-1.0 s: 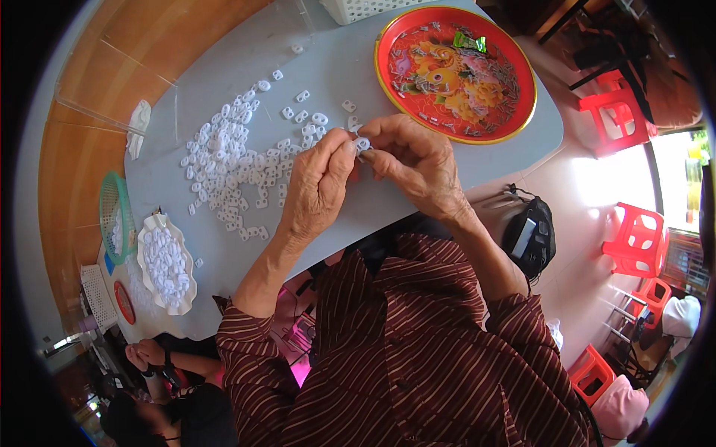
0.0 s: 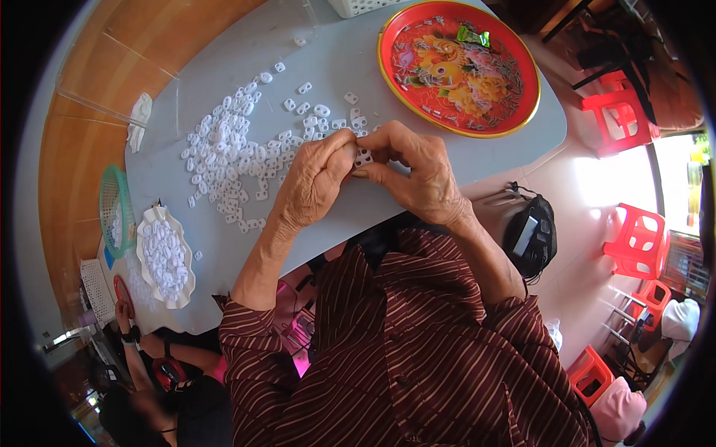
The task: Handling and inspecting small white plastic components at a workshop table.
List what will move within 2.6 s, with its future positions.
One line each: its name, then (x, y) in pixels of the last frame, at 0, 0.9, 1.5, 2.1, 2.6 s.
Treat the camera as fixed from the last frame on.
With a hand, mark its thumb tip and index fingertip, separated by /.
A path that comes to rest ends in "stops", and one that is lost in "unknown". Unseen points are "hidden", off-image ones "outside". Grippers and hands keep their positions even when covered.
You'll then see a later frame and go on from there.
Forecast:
small white plastic component: (362, 156) (364, 148) outside hidden hidden
left hand: (350, 143)/(347, 152) (354, 143)/(348, 149) (387, 177)/(384, 177) (398, 190)/(390, 185) (398, 191)/(389, 186)
right hand: (361, 171)/(368, 147) (370, 155)/(367, 140) outside (323, 117)/(319, 112) (334, 105)/(329, 102)

